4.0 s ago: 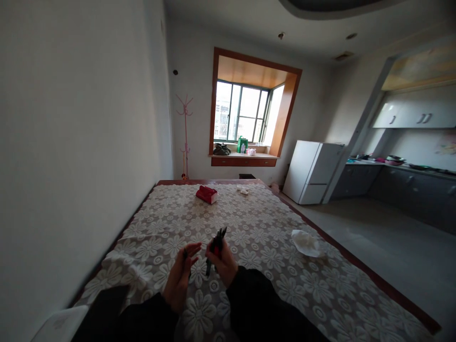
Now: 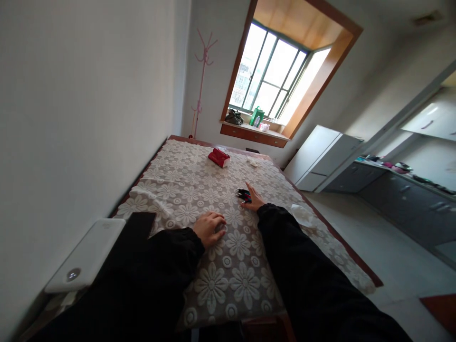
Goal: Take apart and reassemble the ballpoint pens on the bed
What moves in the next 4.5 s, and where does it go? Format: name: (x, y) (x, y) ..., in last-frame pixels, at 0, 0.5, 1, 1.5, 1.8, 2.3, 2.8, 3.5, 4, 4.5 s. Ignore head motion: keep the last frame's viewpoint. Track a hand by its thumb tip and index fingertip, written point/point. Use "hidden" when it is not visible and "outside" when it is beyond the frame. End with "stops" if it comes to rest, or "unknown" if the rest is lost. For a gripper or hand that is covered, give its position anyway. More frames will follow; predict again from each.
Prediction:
blue ballpoint pen: hidden hidden (224, 214) (225, 216) (224, 217) (223, 218) (221, 221) (225, 214) (226, 216) (234, 214)
left hand: (225, 232)/(227, 225) (222, 219)/(225, 213) (216, 217)/(217, 215) (219, 217)/(216, 221) (219, 214)/(212, 225) (221, 219)/(219, 217) (218, 219)/(214, 227) (219, 214)/(217, 214) (219, 216)/(217, 216) (213, 211)/(212, 213)
right hand: (242, 204)/(244, 183) (252, 193)/(249, 193) (227, 218)/(223, 214) (227, 218)/(226, 221) (225, 217)/(226, 220) (226, 218)/(226, 222) (222, 222)/(225, 225) (224, 217)/(223, 216) (224, 219)/(222, 214) (227, 215)/(225, 213)

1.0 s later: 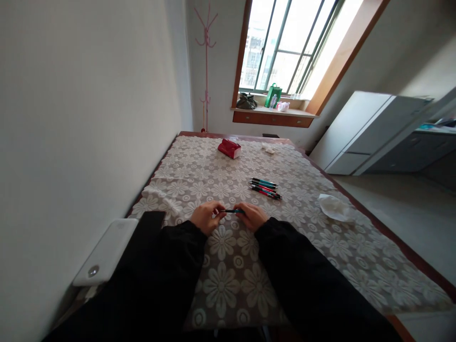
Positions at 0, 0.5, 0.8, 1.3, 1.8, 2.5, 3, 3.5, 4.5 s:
blue ballpoint pen: (232, 211) (234, 214) (232, 215) (232, 216) (230, 219) (234, 211) (235, 214) (243, 211) (260, 206)
left hand: (225, 215)/(225, 213) (227, 215)/(225, 219) (227, 212)/(220, 224) (229, 217)/(227, 215) (226, 217)/(223, 225) (226, 211)/(226, 211) (227, 214)/(226, 214) (221, 208)/(221, 210) (223, 210)/(227, 209)
right hand: (237, 215)/(233, 211) (237, 216)/(236, 218) (234, 215)/(236, 217) (236, 216)/(237, 220) (231, 220)/(236, 223) (233, 215)/(233, 213) (234, 216)/(231, 212) (237, 212)/(236, 210) (237, 211)/(236, 213)

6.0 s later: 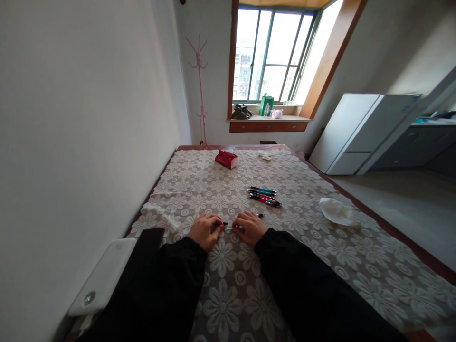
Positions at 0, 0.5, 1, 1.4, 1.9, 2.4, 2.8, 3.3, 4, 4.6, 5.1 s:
blue ballpoint pen: (257, 216) (257, 216) (257, 216) (248, 218) (245, 219) (244, 220) (243, 220) (241, 220) (244, 218) (246, 216) (234, 223)
right hand: (234, 230)/(234, 229) (237, 228)/(237, 228) (232, 228)/(231, 227) (249, 220)/(247, 218) (243, 223)/(240, 218) (239, 227)/(237, 227) (246, 220)/(243, 220) (244, 221)/(242, 221) (238, 220)/(235, 220) (250, 217)/(246, 216) (239, 223)/(235, 223)

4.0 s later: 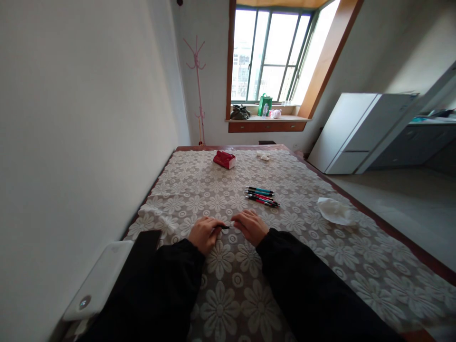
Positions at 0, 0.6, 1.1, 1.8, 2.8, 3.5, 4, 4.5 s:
blue ballpoint pen: (242, 219) (244, 217) (231, 224) stops
left hand: (220, 229)/(226, 226) (218, 226)/(223, 223) (221, 228)/(227, 224) (221, 226)/(226, 223) (219, 224)/(224, 221) (214, 215)/(217, 225) (216, 216)/(217, 225) (218, 221)/(218, 224)
right hand: (236, 221)/(233, 221) (248, 218)/(244, 217) (237, 223)/(233, 224) (236, 224)/(234, 223) (236, 223)/(235, 220) (239, 218)/(238, 219) (239, 218)/(239, 221) (239, 218)/(240, 227)

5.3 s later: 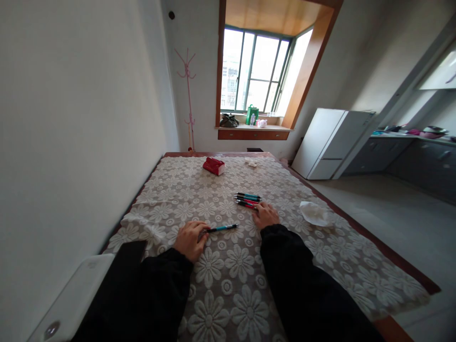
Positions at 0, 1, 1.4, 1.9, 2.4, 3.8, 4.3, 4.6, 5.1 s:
red ballpoint pen: (249, 205) (230, 224) (222, 234) (222, 229) (219, 232) (221, 232) (227, 227) (237, 219) (240, 220)
left hand: (206, 234)/(211, 229) (200, 228)/(202, 222) (209, 239)/(213, 234) (210, 231)/(211, 229) (208, 228)/(205, 243) (210, 229)/(209, 241) (207, 228)/(207, 238) (207, 229)/(209, 233) (213, 235)/(214, 235)
right hand: (254, 213)/(252, 207) (237, 221)/(234, 223) (228, 234)/(228, 232) (227, 230)/(228, 233) (225, 233)/(226, 234) (226, 233)/(227, 232) (229, 228)/(230, 228) (240, 218)/(237, 219) (227, 231)/(224, 225)

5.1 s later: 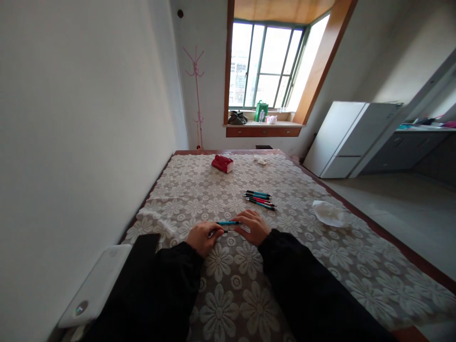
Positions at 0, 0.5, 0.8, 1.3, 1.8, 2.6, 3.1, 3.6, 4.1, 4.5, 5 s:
thin white ink refill: (230, 225) (231, 227) (231, 228) (228, 229) (228, 227) hidden hidden (235, 235) stops
right hand: (236, 227)/(233, 221) (233, 232)/(231, 233) (236, 230)/(231, 230) (237, 230)/(227, 228) (239, 229)/(231, 229) (233, 234)/(236, 233) (233, 236)/(242, 232) (231, 238)/(246, 238) (240, 233)/(240, 228) (241, 230)/(239, 231) (243, 232)/(241, 233)

